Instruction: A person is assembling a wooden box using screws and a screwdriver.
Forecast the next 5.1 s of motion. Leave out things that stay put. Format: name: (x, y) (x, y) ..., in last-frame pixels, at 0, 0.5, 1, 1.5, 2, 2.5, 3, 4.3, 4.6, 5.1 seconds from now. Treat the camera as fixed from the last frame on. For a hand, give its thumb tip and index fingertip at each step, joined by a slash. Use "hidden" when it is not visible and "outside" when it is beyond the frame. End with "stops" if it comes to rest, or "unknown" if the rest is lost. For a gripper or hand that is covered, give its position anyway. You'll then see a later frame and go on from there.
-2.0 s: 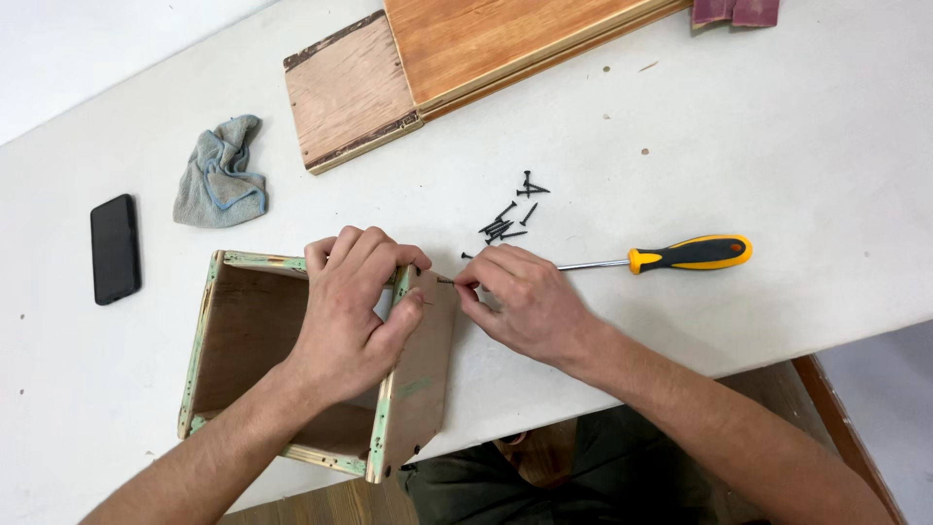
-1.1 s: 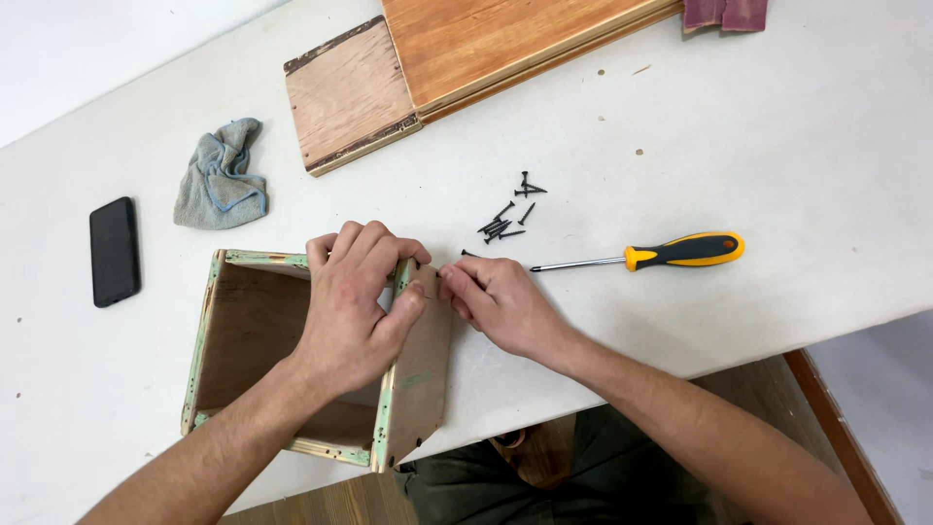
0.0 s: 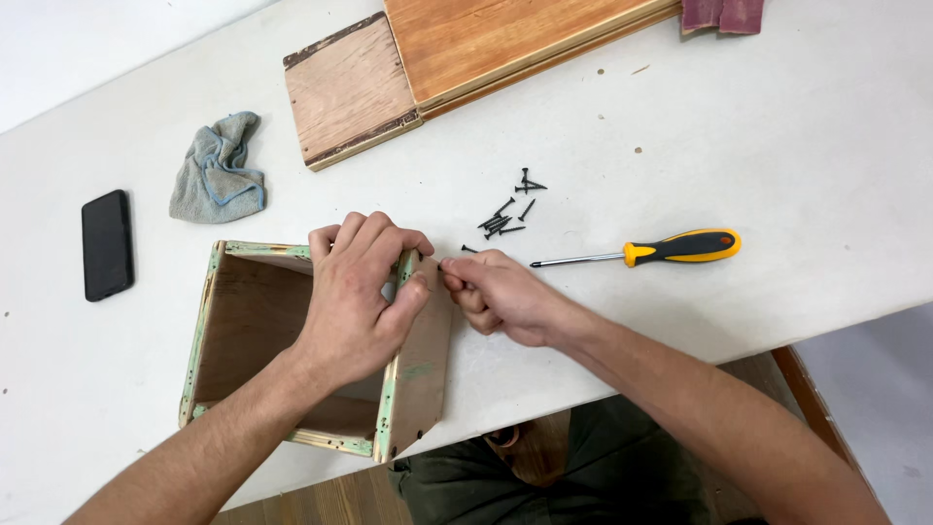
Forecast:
open plywood box frame with green edges: (316, 350) (315, 347) (321, 344) (320, 345) (319, 349) (313, 359) (307, 363) (295, 370) (288, 361) (271, 345)
black screw: (440, 265) (403, 250) stops
black screw: (469, 249) (468, 259) (467, 268) (461, 270) (457, 270) (449, 270) (442, 271) (426, 257) stops
black screw: (526, 210) (526, 210) (526, 210) (526, 210) (526, 210) (526, 210) (526, 210) hidden (499, 292) (426, 401)
left hand: (420, 280)/(429, 259) (420, 279)/(429, 259) (419, 277)/(431, 256) (417, 275)/(431, 253) (409, 275)/(422, 252) (404, 284)/(417, 260) (399, 285)/(410, 259) (392, 287)/(402, 264) (372, 273)/(386, 249) (342, 254)/(355, 234)
right hand: (451, 261)/(456, 286) (467, 260)/(474, 246) (475, 274)/(469, 264) (475, 284)/(468, 277) (479, 283)/(468, 277) (461, 279)/(457, 275) (447, 262)/(450, 288) (525, 220)/(536, 223) (516, 303)/(507, 294) (446, 400)/(441, 396)

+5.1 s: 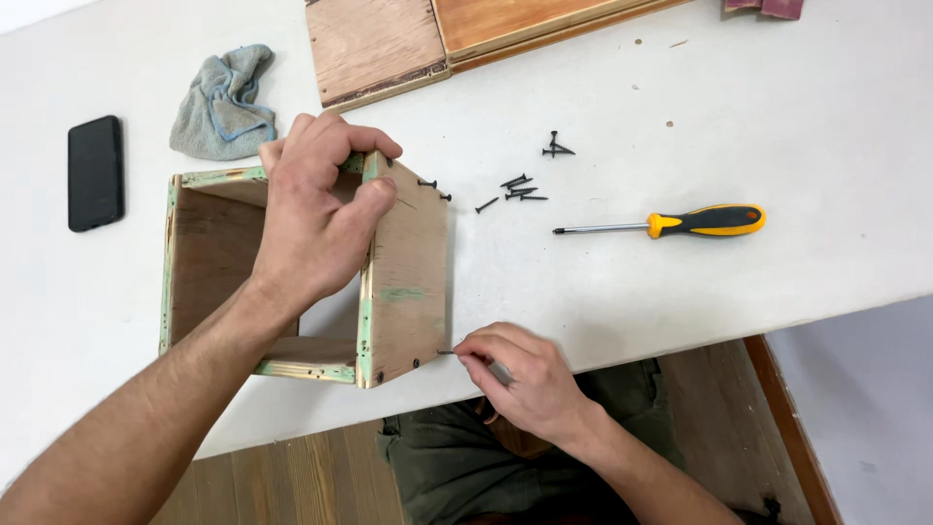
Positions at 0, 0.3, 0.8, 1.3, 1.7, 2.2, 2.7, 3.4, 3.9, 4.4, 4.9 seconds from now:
open plywood box frame with green edges: (299, 274) (304, 269) (320, 262) (318, 262) (321, 259) (320, 259) (312, 261) stops
left hand: (380, 186)/(396, 167) (391, 183)/(407, 165) (451, 245)/(406, 159) (375, 337)/(418, 310) (369, 336)/(422, 307) (367, 338)/(421, 311) (377, 337)/(417, 314) (384, 335)/(414, 319) (388, 340)/(413, 323) stops
right hand: (464, 355)/(460, 350) (457, 350)/(455, 344) (464, 347)/(457, 333) (461, 349)/(453, 339) (464, 347)/(456, 340) (466, 347)/(465, 339) (467, 346)/(472, 348) (467, 346)/(463, 328) (469, 337)/(480, 347) (469, 336)/(483, 351) (463, 350)/(469, 342)

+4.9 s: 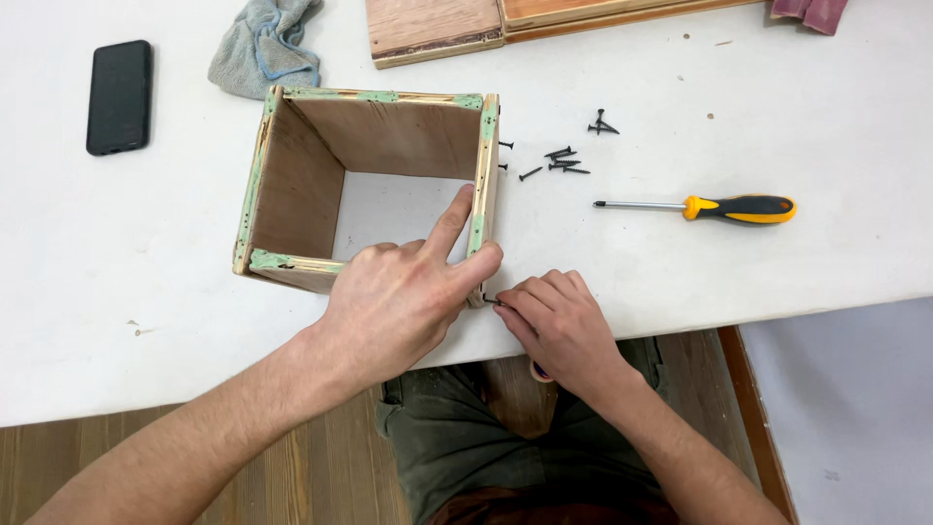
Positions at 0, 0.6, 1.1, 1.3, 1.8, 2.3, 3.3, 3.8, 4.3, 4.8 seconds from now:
yellow and black screwdriver: (695, 207) (695, 207) (695, 207) (695, 207) (695, 207) (695, 207) (695, 207) (695, 207) (695, 207) (624, 278)
right hand: (497, 308)/(503, 301) (497, 304)/(496, 294) (494, 309)/(492, 294) (493, 309)/(496, 296) (494, 306)/(494, 297) (493, 309)/(493, 295) (490, 307)/(495, 309) (501, 298)/(503, 311) (593, 248)/(599, 221) (641, 301)/(623, 267)

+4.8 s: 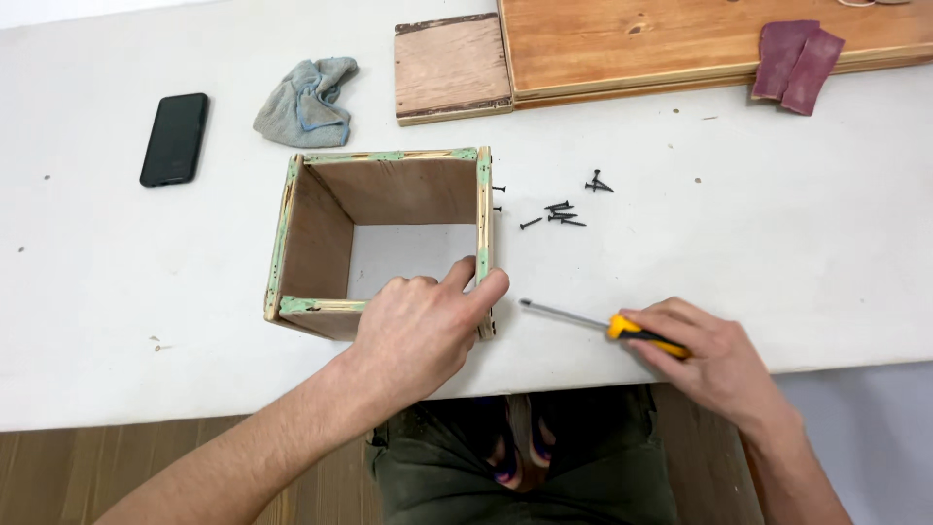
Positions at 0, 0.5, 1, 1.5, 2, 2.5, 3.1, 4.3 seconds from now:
open plywood box frame with green edges: (383, 244) (384, 243) (373, 286) (418, 320) (373, 264) (389, 245) (403, 242) (386, 239)
yellow and black screwdriver: (618, 327) (603, 331) (609, 316) (609, 311) (610, 302) (607, 342) (623, 344) (593, 340)
black screw: (493, 327) (493, 327) (493, 327) (493, 327) (493, 327) (493, 327) (528, 323) hidden
left hand: (447, 315)/(479, 291) (450, 309)/(487, 287) (469, 367)/(517, 346) (522, 429)/(500, 404) (451, 340)/(484, 318) (456, 325)/(494, 289) (474, 330)/(495, 293) (451, 329)/(488, 301)
right hand: (634, 350)/(618, 317) (621, 345)/(612, 321) (629, 336)/(629, 311) (637, 332)/(639, 305) (644, 333)/(640, 300) (638, 367)/(620, 347) (643, 366)/(623, 347) (625, 355)/(611, 342)

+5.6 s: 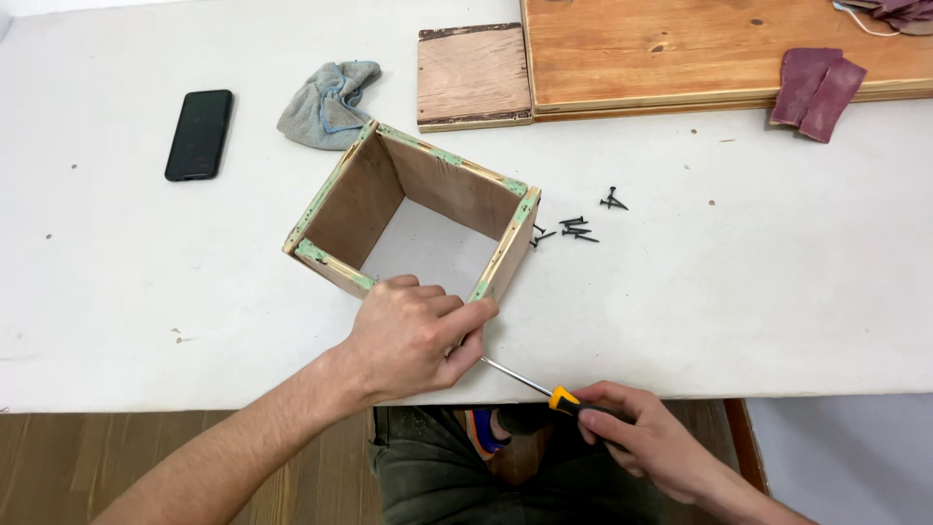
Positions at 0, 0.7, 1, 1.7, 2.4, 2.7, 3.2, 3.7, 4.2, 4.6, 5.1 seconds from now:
open plywood box frame with green edges: (413, 230) (427, 263) (419, 266) stops
yellow and black screwdriver: (563, 400) (629, 325) (624, 342) (624, 340) (639, 326) (624, 337) (630, 332) (642, 321) (644, 317) (623, 345) (625, 339)
black screw: (539, 229) (539, 229) (539, 229) (554, 263) (562, 263) (551, 265) (545, 270) (549, 266) stops
left hand: (476, 326)/(481, 317) (534, 258)/(530, 227) (533, 264)/(533, 242) stops
right hand: (582, 413)/(562, 407) (641, 358)/(642, 325) (635, 375)/(637, 341) (635, 368)/(639, 335) (653, 343)/(662, 323) (644, 345)/(641, 350) (648, 338)/(630, 346) (652, 343)/(651, 311) (655, 341)/(662, 324) (643, 389)/(635, 349) (647, 366)/(637, 352)

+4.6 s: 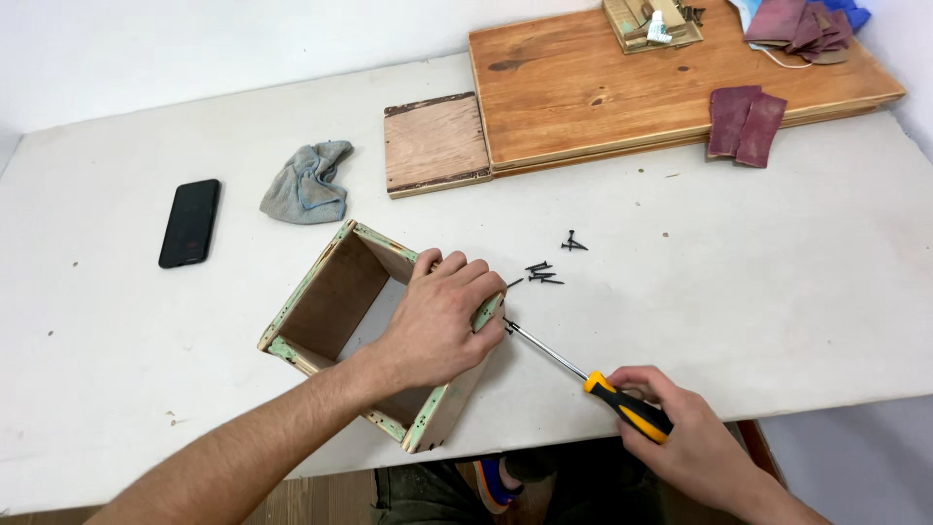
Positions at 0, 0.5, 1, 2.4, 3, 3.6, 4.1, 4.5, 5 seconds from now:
yellow and black screwdriver: (596, 384) (596, 378) (592, 376) (603, 365) (604, 362) (594, 367) (599, 352) (585, 366) (587, 380)
right hand: (621, 426)/(609, 387) (619, 403)/(610, 390) (625, 376)/(601, 391) (624, 385)/(631, 382) (638, 386)/(625, 380) (609, 384)/(611, 379) (618, 366)/(613, 351) (604, 368)/(596, 374) (605, 391)/(593, 384)

